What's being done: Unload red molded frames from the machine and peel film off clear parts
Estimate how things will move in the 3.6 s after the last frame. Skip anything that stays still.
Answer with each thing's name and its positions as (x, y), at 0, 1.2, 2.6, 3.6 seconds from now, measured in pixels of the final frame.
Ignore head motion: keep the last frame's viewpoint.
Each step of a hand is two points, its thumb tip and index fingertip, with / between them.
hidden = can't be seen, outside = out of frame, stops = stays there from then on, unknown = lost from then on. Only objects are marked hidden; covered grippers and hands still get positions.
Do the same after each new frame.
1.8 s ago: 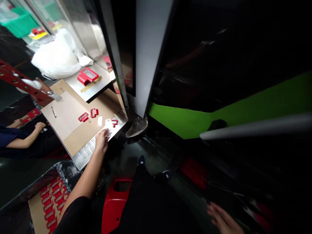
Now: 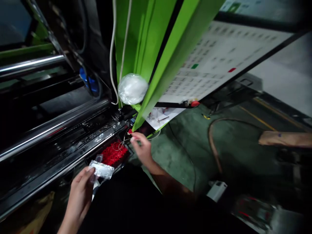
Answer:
clear plastic part: (98, 161) (53, 168) (57, 192) outside
clear plastic part: (102, 170) (76, 158) (73, 199) outside
ribbed metal rod with white tip: hidden (142, 154) (127, 204) (4, 180)
left hand: (93, 168)/(94, 168) (63, 176)/(68, 175) (58, 212)/(69, 202) outside
right hand: (135, 138)/(134, 135) (123, 149)/(126, 144) (90, 209)/(74, 219) outside

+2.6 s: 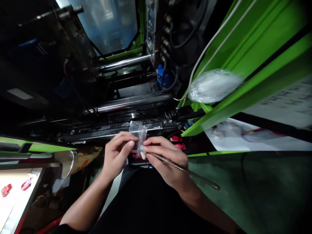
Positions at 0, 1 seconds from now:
clear plastic part: (136, 131) (108, 105)
clear plastic part: (142, 140) (102, 104)
ribbed metal rod with white tip: (180, 168) (119, 112)
left hand: (133, 142)/(138, 142) (106, 107)/(107, 111)
right hand: (148, 154)/(142, 149) (104, 110)/(101, 107)

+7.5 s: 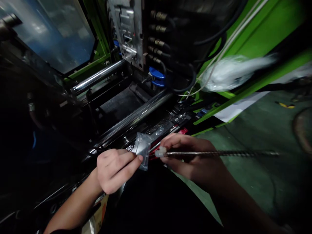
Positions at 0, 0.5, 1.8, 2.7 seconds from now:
clear plastic part: (142, 151) (147, 157) (156, 144) (140, 152)
ribbed metal rod with white tip: (218, 153) (188, 138) (177, 139) (158, 144)
left hand: (133, 165)/(142, 162) (142, 168)/(142, 175) (140, 153)/(136, 147) (130, 155)/(130, 156)
right hand: (162, 155)/(166, 151) (151, 155)/(151, 150) (157, 144)/(156, 141) (141, 151)/(145, 151)

